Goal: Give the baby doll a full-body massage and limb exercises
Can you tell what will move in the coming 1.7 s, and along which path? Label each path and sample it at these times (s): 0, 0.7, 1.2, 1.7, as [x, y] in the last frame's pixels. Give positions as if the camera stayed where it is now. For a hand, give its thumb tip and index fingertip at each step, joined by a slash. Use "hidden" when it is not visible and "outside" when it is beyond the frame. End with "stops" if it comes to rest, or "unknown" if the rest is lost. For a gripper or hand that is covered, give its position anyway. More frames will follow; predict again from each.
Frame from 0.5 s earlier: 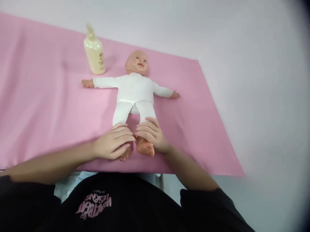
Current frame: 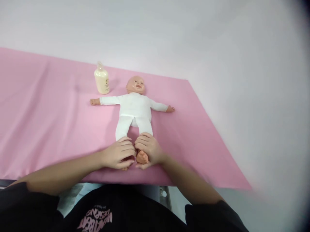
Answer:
left hand: [134, 160]/[135, 159] [132, 151]/[133, 154] [132, 131]/[135, 123] unknown
right hand: [133, 163]/[137, 153] [134, 152]/[134, 156] [134, 138]/[133, 141] [137, 128]/[138, 117]

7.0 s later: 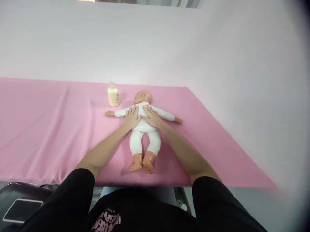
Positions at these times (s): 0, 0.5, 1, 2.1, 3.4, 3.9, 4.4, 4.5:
left hand: [139, 116]/[138, 107] [138, 114]/[137, 107] [139, 113]/[140, 105] [147, 117]/[145, 109] [148, 119]/[147, 110] [145, 116]/[144, 110] stops
right hand: [141, 116]/[143, 107] [136, 104]/[136, 99] [117, 93]/[113, 82] [143, 121]/[139, 113] [149, 111]/[153, 107] [144, 117]/[143, 108] [162, 111]/[163, 107] [164, 111]/[166, 107]

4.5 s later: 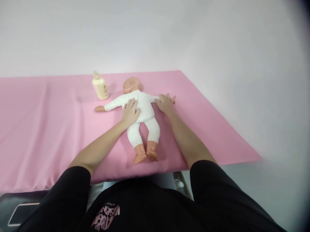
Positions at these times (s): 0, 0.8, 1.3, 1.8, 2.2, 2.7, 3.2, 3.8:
left hand: [137, 109]/[136, 101] [128, 102]/[128, 96] [116, 100]/[113, 102] [124, 101]/[122, 98] [133, 114]/[134, 104] unknown
right hand: [156, 99]/[158, 95] [134, 111]/[130, 101] [138, 105]/[136, 97] [140, 103]/[140, 97] [131, 113]/[133, 104] [130, 125]/[131, 118] [132, 109]/[131, 113] [138, 103]/[137, 96]

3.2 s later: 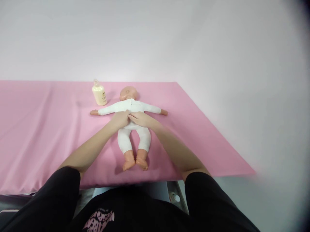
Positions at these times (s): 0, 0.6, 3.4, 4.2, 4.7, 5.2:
right hand: [128, 116]/[127, 120] [135, 110]/[135, 103] unknown

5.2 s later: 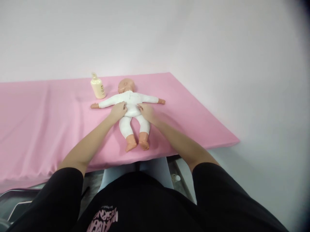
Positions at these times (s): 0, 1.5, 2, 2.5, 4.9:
left hand: [125, 108]/[125, 106] [127, 100]/[124, 97] [130, 114]/[133, 109] [129, 104]/[128, 104] [121, 103]/[125, 103]

